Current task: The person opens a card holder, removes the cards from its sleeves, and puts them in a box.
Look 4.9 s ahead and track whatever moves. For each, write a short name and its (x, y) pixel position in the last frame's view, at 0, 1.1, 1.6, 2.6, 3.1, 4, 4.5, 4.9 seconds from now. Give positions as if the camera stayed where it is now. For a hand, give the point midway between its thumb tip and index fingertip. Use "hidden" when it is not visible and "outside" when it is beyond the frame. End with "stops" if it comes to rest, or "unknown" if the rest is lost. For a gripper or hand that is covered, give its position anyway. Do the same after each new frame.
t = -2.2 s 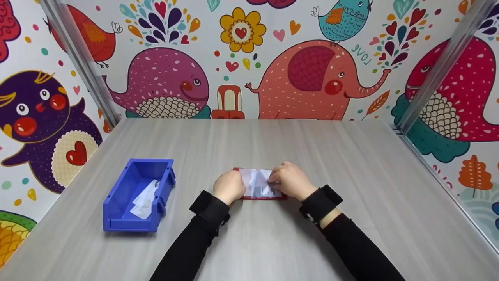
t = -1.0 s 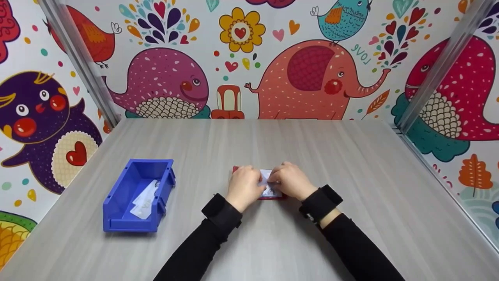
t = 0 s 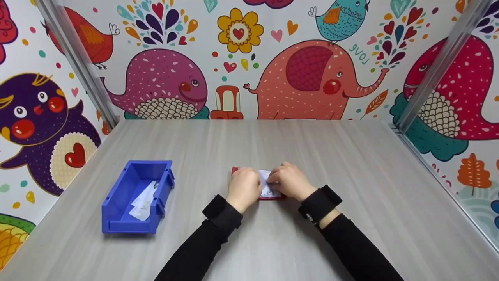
left hand: (254, 190) (246, 187) (236, 186) (235, 190) (235, 190) (236, 189) (236, 189) (243, 185)

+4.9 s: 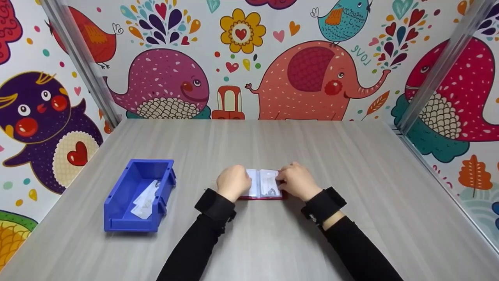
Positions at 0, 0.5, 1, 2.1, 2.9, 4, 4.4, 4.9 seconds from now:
left hand: (244, 185) (252, 183) (254, 187) stops

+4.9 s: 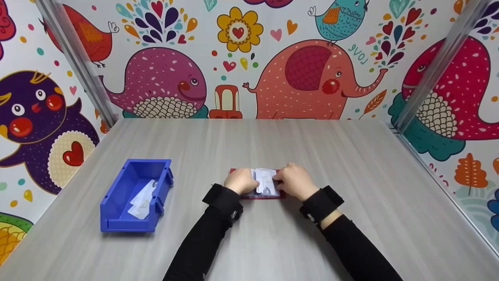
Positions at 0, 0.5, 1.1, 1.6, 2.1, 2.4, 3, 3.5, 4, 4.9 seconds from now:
white VIP card: (264, 182) (259, 181) (254, 180) (249, 179) (248, 176) (243, 170) (228, 160) (209, 159) (185, 161) (142, 168)
left hand: (253, 187) (247, 187) (241, 187) (236, 185) (233, 182) (229, 179) (211, 172) (194, 169) (171, 171) (130, 181)

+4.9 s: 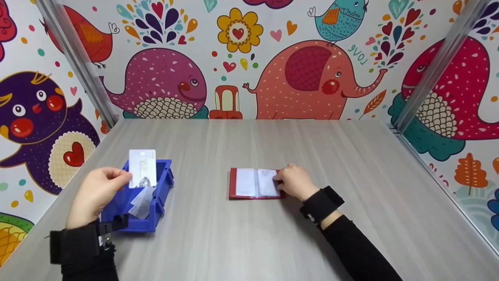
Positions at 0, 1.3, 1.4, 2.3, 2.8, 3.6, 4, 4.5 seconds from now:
white VIP card: (143, 169) (142, 198) stops
left hand: (130, 181) (123, 185) (124, 185) (149, 174) (178, 172) (215, 174) (232, 179) (238, 185)

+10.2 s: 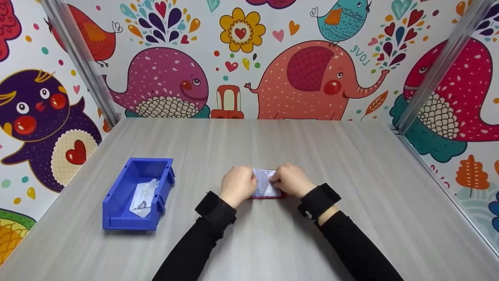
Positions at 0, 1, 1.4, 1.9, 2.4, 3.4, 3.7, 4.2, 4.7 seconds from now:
left hand: (252, 185) (261, 191) (259, 190) (259, 189) (252, 188) (238, 187) (232, 191) stops

